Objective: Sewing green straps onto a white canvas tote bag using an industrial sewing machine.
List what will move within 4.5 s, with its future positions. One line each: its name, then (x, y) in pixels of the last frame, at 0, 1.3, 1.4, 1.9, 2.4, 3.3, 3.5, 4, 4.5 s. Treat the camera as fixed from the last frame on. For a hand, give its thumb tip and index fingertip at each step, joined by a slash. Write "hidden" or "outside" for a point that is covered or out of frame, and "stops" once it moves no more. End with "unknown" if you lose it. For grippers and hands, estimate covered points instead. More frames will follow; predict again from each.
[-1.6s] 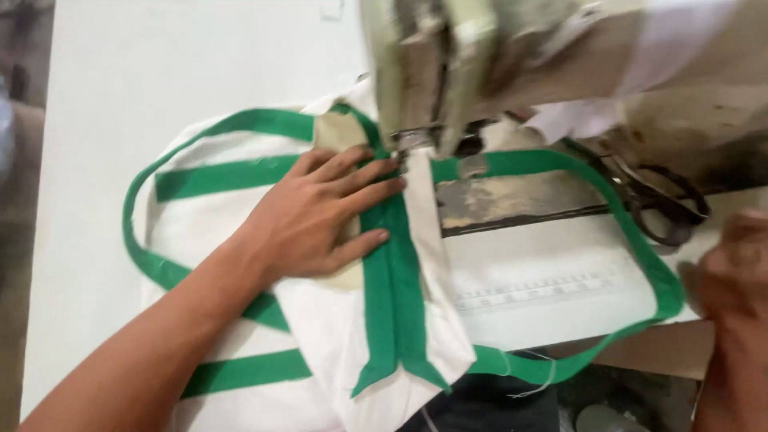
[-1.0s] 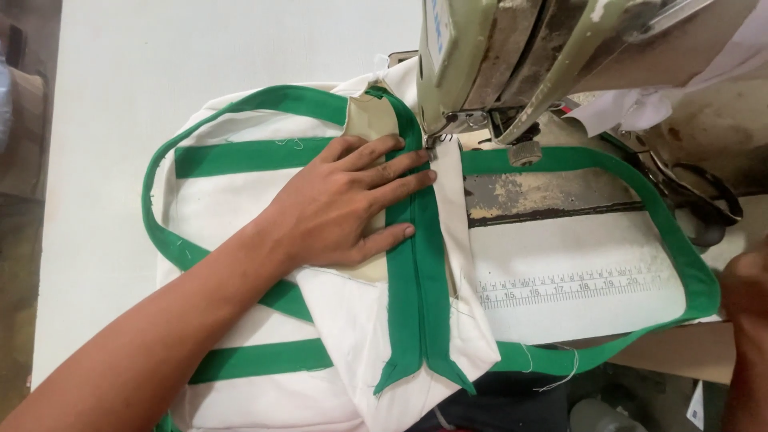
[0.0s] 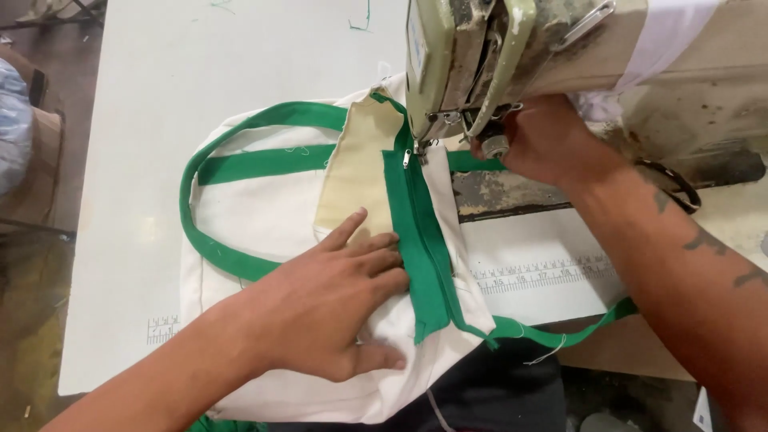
left hand: (403, 366)/(411, 285) outside outside/(482, 412) (417, 364)/(453, 317) (460, 291)/(453, 256) (439, 293)/(435, 258) (439, 299)/(443, 251) (393, 212)/(368, 193) (432, 259)/(415, 191)
right hand: (511, 142)/(506, 150) (474, 390)/(488, 358) (482, 385)/(493, 377) (482, 385)/(500, 385) (468, 391)/(485, 409) (470, 400)/(465, 379) (461, 387)/(470, 371) (444, 271)/(431, 202) (443, 272)/(435, 187)

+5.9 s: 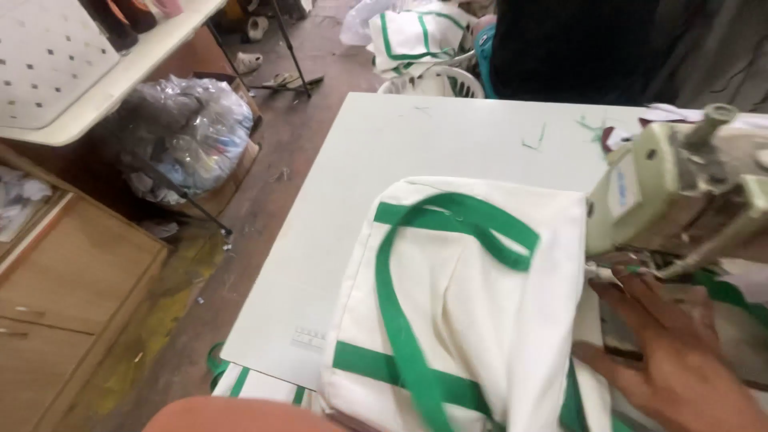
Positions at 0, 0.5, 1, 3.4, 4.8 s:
white canvas tote bag with green straps: (462, 306) (441, 315) (446, 318) (494, 293) (461, 313)
left hand: (515, 424)/(500, 427) outside outside outside/(547, 429) (559, 394)/(570, 337)
right hand: (582, 348)/(597, 286) outside outside outside (573, 383)/(578, 319)

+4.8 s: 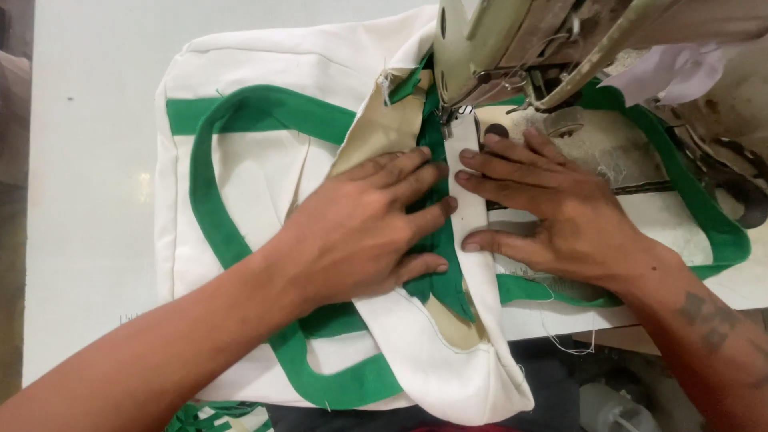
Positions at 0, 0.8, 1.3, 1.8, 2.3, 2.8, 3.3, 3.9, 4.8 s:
white canvas tote bag with green straps: (330, 216) (325, 170) (317, 185) (326, 186) (316, 178) (317, 179) (316, 179) (308, 136) (315, 157)
left hand: (452, 268)/(456, 201) (440, 226)/(435, 202) (472, 322)/(471, 271) (454, 307)/(430, 311) (458, 301)/(473, 245) (449, 302)/(475, 241) (449, 308)/(462, 241) (441, 261)/(457, 207) (500, 430)/(513, 393)
right hand: (466, 247)/(460, 178) (469, 203)/(457, 142) (493, 296)/(528, 259) (506, 301)/(527, 295) (477, 321)/(486, 328) (478, 281)/(472, 219) (474, 289)/(469, 229) (474, 253)/(463, 194) (510, 311)/(474, 291)

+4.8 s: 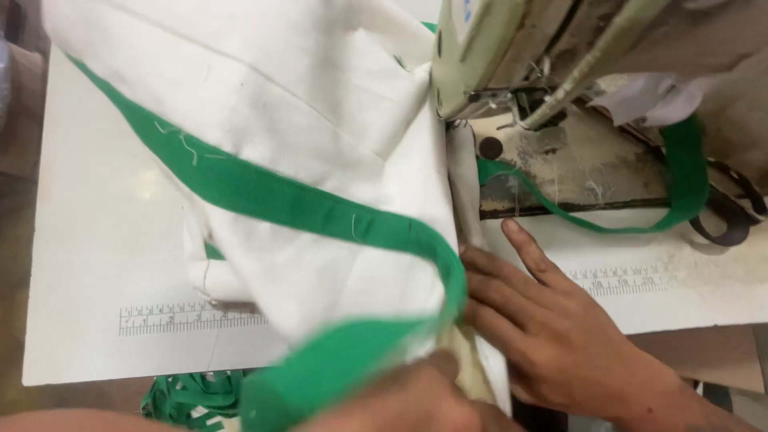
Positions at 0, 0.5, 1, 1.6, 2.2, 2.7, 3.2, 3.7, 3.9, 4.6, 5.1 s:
white canvas tote bag with green straps: (312, 168) (313, 179) (311, 180) (299, 170) (307, 171) (309, 175) (312, 167) (312, 173) (308, 168) (301, 129) (308, 106)
left hand: outside/(492, 400) (413, 256)/(426, 235) (436, 258)/(457, 208) (423, 256)/(443, 201) (437, 232)/(464, 191) (425, 257)/(459, 227) (436, 233)/(443, 200) (430, 238)/(427, 226) (431, 249)/(448, 205) (420, 205)/(441, 172) (347, 234)/(399, 220)
right hand: (493, 321)/(460, 300) (444, 421)/(479, 376) (438, 429)/(435, 367) (460, 268)/(454, 202) (472, 285)/(504, 282) (462, 304)/(471, 282) (459, 264)/(458, 214) (455, 266)/(454, 216) (454, 265)/(451, 218) (447, 229)/(441, 186) (446, 208)/(442, 167)

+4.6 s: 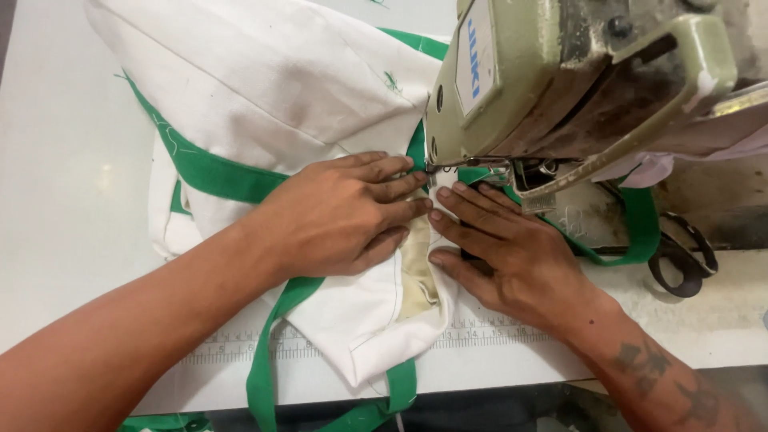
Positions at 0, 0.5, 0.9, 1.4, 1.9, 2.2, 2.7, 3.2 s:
white canvas tote bag with green straps: (294, 150) (304, 129) (230, 315) (274, 279) (283, 278) (269, 277) (266, 251) (260, 250)
left hand: (410, 234)/(432, 202) (337, 263)/(390, 251) outside (416, 325)/(378, 299) (412, 319)/(435, 282) (408, 334)/(445, 279) (418, 283)/(412, 207) (413, 284)/(429, 232)
right hand: (435, 258)/(432, 216) (435, 237)/(434, 198) (453, 333)/(426, 288) outside outside/(427, 426) (437, 326)/(489, 295) (470, 298)/(487, 286) (438, 309)/(446, 291)

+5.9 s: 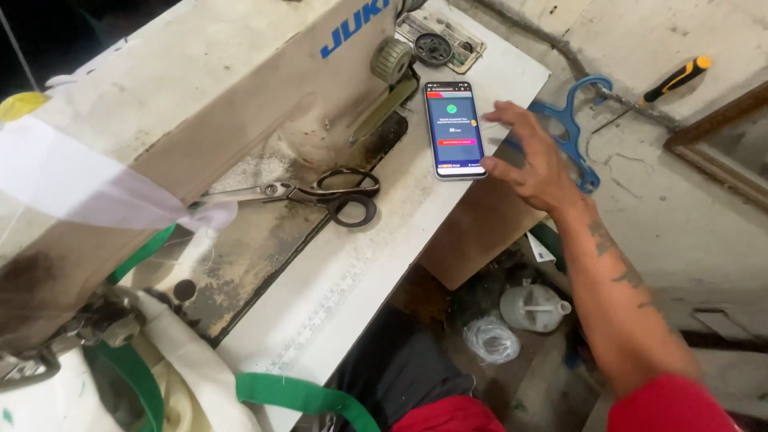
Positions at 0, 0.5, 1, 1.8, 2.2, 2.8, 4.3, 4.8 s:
right hand: (481, 169)/(490, 120) (463, 183)/(475, 129) (286, 419)/(300, 372) (320, 382)/(347, 345) unknown

